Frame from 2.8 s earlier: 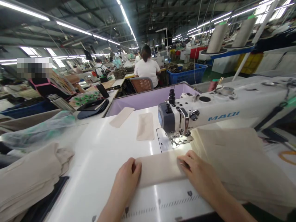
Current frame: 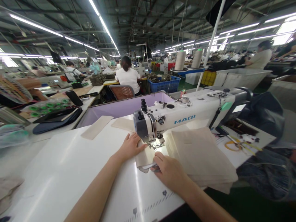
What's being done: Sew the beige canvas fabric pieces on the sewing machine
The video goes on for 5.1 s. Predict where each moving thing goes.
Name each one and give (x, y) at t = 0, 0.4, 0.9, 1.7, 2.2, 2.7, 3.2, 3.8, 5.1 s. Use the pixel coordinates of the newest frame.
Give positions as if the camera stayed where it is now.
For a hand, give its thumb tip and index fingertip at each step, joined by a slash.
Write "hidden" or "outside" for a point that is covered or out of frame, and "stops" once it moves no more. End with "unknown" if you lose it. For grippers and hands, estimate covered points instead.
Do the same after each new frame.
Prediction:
beige canvas fabric piece: (143, 152) (144, 150) (141, 146) (138, 138) (130, 170) (130, 166) (128, 154) (126, 152) (141, 169)
small metal thread snips: (155, 169) (156, 170) (155, 166) (156, 166) (159, 172) (159, 170) (154, 159) (156, 165) (162, 167)
left hand: (145, 145)/(145, 139) (146, 149)/(147, 149) (149, 162)/(155, 158) (145, 154)/(150, 149) (152, 176)/(158, 166) (152, 175)/(158, 163) (148, 158)/(152, 152) (146, 154)/(150, 147) (129, 168)/(130, 170)
right hand: (154, 168)/(155, 166) (155, 170)/(155, 166) (154, 165)/(153, 161) (155, 166)/(154, 162) (161, 172)/(156, 169) (160, 168)/(156, 167) (157, 159)/(152, 159) (158, 163)/(154, 161) (166, 168)/(159, 168)

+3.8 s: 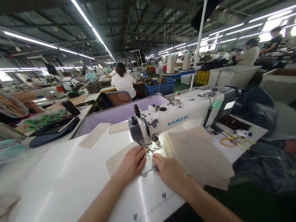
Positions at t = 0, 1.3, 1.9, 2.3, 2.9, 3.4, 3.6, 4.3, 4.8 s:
beige canvas fabric piece: (125, 158) (140, 174) (129, 172) (129, 169) (129, 171) (128, 170) (128, 168) (127, 153) (127, 154)
small metal thread snips: (155, 168) (161, 169) (156, 170) (156, 168) (157, 170) (158, 175) (158, 172) (154, 164) (154, 165)
left hand: (145, 158)/(148, 150) (128, 173)/(129, 175) (151, 163)/(152, 155) (151, 161)/(153, 153) (151, 161)/(153, 154) (151, 176)/(157, 166) (150, 174)/(157, 166) (146, 157)/(150, 153) (145, 157)/(149, 151)
right hand: (157, 165)/(153, 164) (165, 171)/(159, 171) (159, 168)/(153, 167) (159, 166)/(153, 165) (159, 166)/(154, 166) (160, 171)/(156, 171) (159, 168)/(155, 170) (156, 162)/(152, 163) (157, 164)/(151, 163)

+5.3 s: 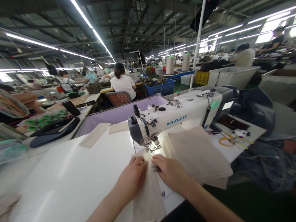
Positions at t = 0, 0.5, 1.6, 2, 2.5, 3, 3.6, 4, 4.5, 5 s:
beige canvas fabric piece: (148, 188) (153, 186) (145, 170) (136, 154) (122, 135) stops
beige canvas fabric piece: hidden hidden hidden (195, 155) (194, 155) (188, 157) (149, 183) (141, 184) (138, 177) (138, 174)
small metal thread snips: (156, 169) (160, 178) (154, 165) (183, 164) (193, 172) (188, 194) (168, 193) (171, 189) (164, 162) (163, 166)
left hand: (145, 167)/(149, 168) (149, 178)/(156, 169) (147, 168)/(150, 161) (139, 168)/(145, 157) (156, 170)/(160, 169) (178, 181)/(178, 162) (137, 205)/(142, 188) (110, 209)/(124, 200) (117, 184)/(119, 189) (118, 177)/(118, 186)
right hand: (159, 169)/(151, 165) (164, 175)/(158, 176) (156, 164)/(153, 165) (181, 165)/(178, 165) (192, 172)/(188, 175) (186, 188)/(180, 192) (161, 197)/(154, 175) (171, 194)/(166, 196) (160, 167)/(160, 156) (159, 167)/(156, 169)

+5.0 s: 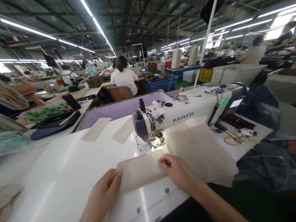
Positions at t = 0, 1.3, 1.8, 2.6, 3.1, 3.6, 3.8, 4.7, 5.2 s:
beige canvas fabric piece: (141, 170) (142, 171) (141, 173) (146, 170) (145, 155) (143, 151) stops
small metal thread snips: (166, 163) (163, 161) (163, 165) (163, 165) (160, 174) (156, 172) stops
left hand: (121, 172)/(121, 181) (122, 172)/(121, 178) (120, 172)/(117, 181) (125, 177)/(130, 176) (146, 152)/(145, 141) (146, 145)/(146, 138) (146, 145)/(146, 137) (147, 144)/(146, 138) (146, 146)/(146, 147)
right hand: (162, 163)/(159, 165) (161, 160)/(159, 163) (164, 165)/(158, 165) (166, 164)/(162, 165) (163, 173)/(158, 170) (157, 170)/(153, 165) (158, 170)/(153, 164) (157, 170)/(154, 164) (157, 169)/(155, 166)

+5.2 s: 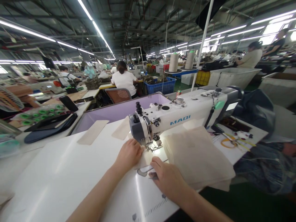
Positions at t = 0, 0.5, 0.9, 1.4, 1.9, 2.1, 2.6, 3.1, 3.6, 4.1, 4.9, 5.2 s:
beige canvas fabric piece: (141, 153) (138, 149) (135, 143) (135, 142) (128, 175) (128, 175) (127, 171) (125, 158) (125, 157) (123, 171) (129, 176) (128, 188)
small metal thread snips: (153, 176) (153, 171) (152, 165) (154, 170) (158, 176) (158, 176) (157, 172) (153, 162) (154, 167) (161, 174) (163, 172) (159, 170)
left hand: (143, 149)/(144, 150) (147, 167)/(152, 165) (145, 158)/(150, 155) (145, 157)/(148, 151) (151, 181)/(157, 169) (151, 181)/(158, 168) (151, 177)/(155, 167) (146, 160)/(149, 154) (146, 157)/(148, 150) (144, 181)/(146, 161) (136, 179)/(134, 184) (131, 183)/(135, 173)
right hand: (154, 174)/(152, 170) (153, 169)/(150, 164) (152, 164)/(149, 160) (155, 169)/(151, 164) (162, 177)/(154, 172) (162, 176)/(155, 173) (158, 171)/(155, 169) (155, 162)/(151, 160) (156, 166)/(150, 162) (163, 173)/(156, 166) (164, 172)/(157, 166) (162, 172)/(153, 166)

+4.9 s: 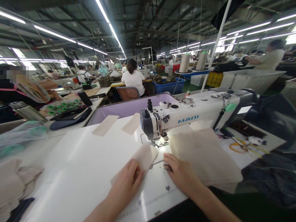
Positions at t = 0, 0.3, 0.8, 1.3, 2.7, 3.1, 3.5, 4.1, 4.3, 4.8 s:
beige canvas fabric piece: (136, 166) (135, 176) (135, 178) (135, 177) (134, 177) (133, 174) (137, 164) (136, 161) stops
small metal thread snips: (167, 167) (164, 164) (165, 170) (160, 155) (161, 168) (164, 181) (164, 166) (162, 165) (162, 165) (163, 168)
left hand: (143, 169)/(140, 173) (138, 172)/(141, 164) (152, 169)/(156, 157) (148, 166)/(152, 151) (151, 167)/(151, 154) (155, 171)/(160, 162) (156, 158)/(159, 150) (155, 156)/(159, 148) (155, 156)/(159, 149) (155, 162)/(161, 155)
right hand: (168, 166)/(161, 161) (167, 166)/(158, 160) (168, 172)/(157, 164) (158, 158)/(154, 150) (160, 175)/(159, 168) (164, 176)/(161, 178) (163, 164)/(159, 165) (163, 164)/(159, 165) (162, 163)/(159, 165) (164, 166)/(160, 167)

